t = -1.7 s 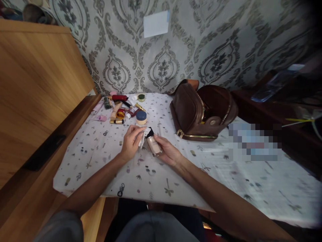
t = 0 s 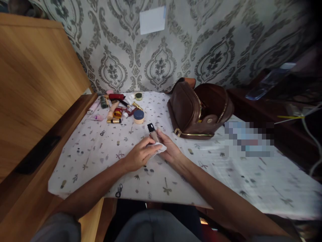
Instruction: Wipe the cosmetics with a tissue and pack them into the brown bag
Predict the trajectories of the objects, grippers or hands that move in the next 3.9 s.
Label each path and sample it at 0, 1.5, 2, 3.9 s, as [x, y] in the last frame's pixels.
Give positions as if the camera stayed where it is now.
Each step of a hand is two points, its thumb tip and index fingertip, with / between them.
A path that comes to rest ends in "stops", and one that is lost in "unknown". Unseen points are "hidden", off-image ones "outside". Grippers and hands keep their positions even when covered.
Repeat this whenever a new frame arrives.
beige foundation bottle with black cap: [153, 133] [152, 136] [151, 141] hidden
white tissue: [160, 148] [153, 143] [146, 137] [158, 148]
left hand: [156, 151]/[164, 147] [149, 143]/[156, 138] [145, 137]/[150, 130] [154, 149]/[161, 144]

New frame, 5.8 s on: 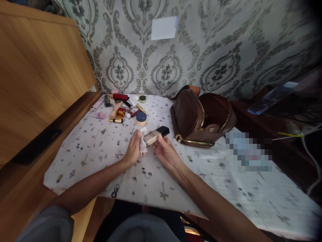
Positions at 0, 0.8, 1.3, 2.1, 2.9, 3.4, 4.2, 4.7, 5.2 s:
beige foundation bottle with black cap: [155, 135] [149, 137] [144, 148] [158, 138] [239, 99] [226, 112] [215, 119] hidden hidden
white tissue: [143, 141] [143, 138] [138, 153] [142, 158] hidden hidden hidden hidden hidden
left hand: [141, 130]/[146, 137] [144, 135]/[145, 127] [146, 137]/[142, 145] [152, 143]/[154, 141] [202, 130]/[219, 119] [188, 138]/[215, 128] [188, 139]/[216, 128] [189, 139]/[215, 130] [188, 138]/[214, 129]
right hand: [158, 134]/[158, 134] [149, 145]/[148, 134] [144, 152]/[144, 150] [152, 142]/[156, 138] [234, 103]/[241, 94] [223, 116]/[221, 108] [217, 118]/[212, 115] [208, 122]/[207, 113] [200, 122]/[200, 125]

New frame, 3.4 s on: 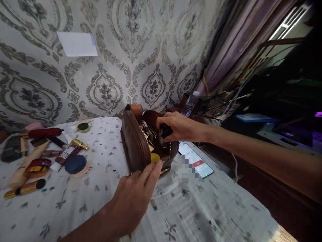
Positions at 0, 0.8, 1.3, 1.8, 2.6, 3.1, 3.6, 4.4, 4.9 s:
beige foundation bottle with black cap: [164, 133] [159, 139] hidden hidden hidden hidden hidden hidden hidden
left hand: [136, 185]/[160, 161] [137, 185]/[160, 162] [139, 183]/[160, 163] [137, 183]/[159, 162] [139, 178]/[157, 161] [135, 181]/[157, 160] [137, 182]/[159, 164] [142, 181]/[158, 164] [145, 183]/[161, 166]
right hand: [163, 138]/[159, 130] [160, 138]/[155, 136] [154, 146]/[151, 136] [147, 149]/[148, 151] [142, 150]/[142, 152] [144, 142]/[140, 145] [154, 157]/[152, 162] [156, 155]/[156, 154] [156, 156]/[155, 154]

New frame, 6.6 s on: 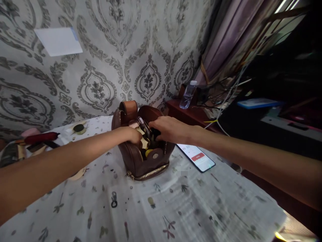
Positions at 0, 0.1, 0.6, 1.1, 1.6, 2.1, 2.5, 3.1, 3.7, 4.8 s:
white tissue: hidden hidden hidden hidden [139, 157] [137, 218] [142, 230] [137, 240] [138, 236] [137, 239]
right hand: [158, 137]/[153, 132] [158, 136]/[154, 132] [159, 136]/[154, 132] [156, 139]/[150, 130] [174, 160]/[159, 165] unknown

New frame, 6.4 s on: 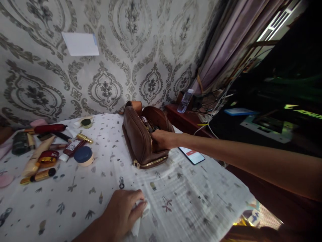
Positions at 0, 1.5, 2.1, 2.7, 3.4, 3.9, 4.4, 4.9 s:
white tissue: [141, 212] [143, 210] [77, 192] [71, 190] [64, 186] [42, 230] [66, 212] [79, 196]
dark red bottle with white cap and label: [72, 148] [72, 148] [72, 148] [79, 160] [89, 179] [88, 189] [101, 175] [106, 172]
left hand: [144, 202]/[142, 208] [142, 216]/[144, 208] [75, 195]/[77, 197] [74, 154]/[70, 145] [80, 201]/[75, 181] [36, 228]/outside [60, 210]/[72, 209] [86, 216]/[80, 191]

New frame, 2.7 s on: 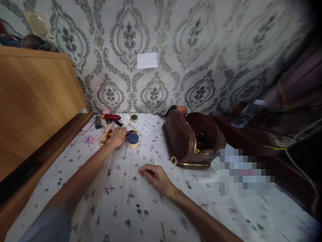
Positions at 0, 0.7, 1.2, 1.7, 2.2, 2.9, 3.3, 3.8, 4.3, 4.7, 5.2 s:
white tissue: [131, 157] [129, 152] [123, 167] [131, 167] [138, 161] [137, 165] [124, 175] [126, 172] [131, 163] [136, 155] [128, 159]
dark red bottle with white cap and label: [130, 142] [137, 157] [138, 162] [147, 158] [150, 157] [144, 167] [140, 169] [142, 167] [141, 170] [141, 166] [140, 168]
left hand: [127, 137]/[126, 131] [137, 165]/[134, 152] [123, 165]/[117, 174] [130, 163]/[132, 168] [140, 176]/[140, 158] [134, 167]/[131, 167] [125, 156]/[125, 167] [125, 156]/[123, 162] [132, 161]/[135, 159] [133, 166]/[138, 153] [127, 161]/[128, 163]
right hand: [144, 172]/[138, 173] [139, 164]/[134, 161] [136, 180]/[134, 169] [142, 172]/[145, 155] [147, 166]/[148, 159] [143, 166]/[142, 168] [137, 178]/[141, 166] [136, 178]/[140, 168] [144, 168]/[136, 171] [145, 167]/[139, 164] [146, 167]/[140, 163]

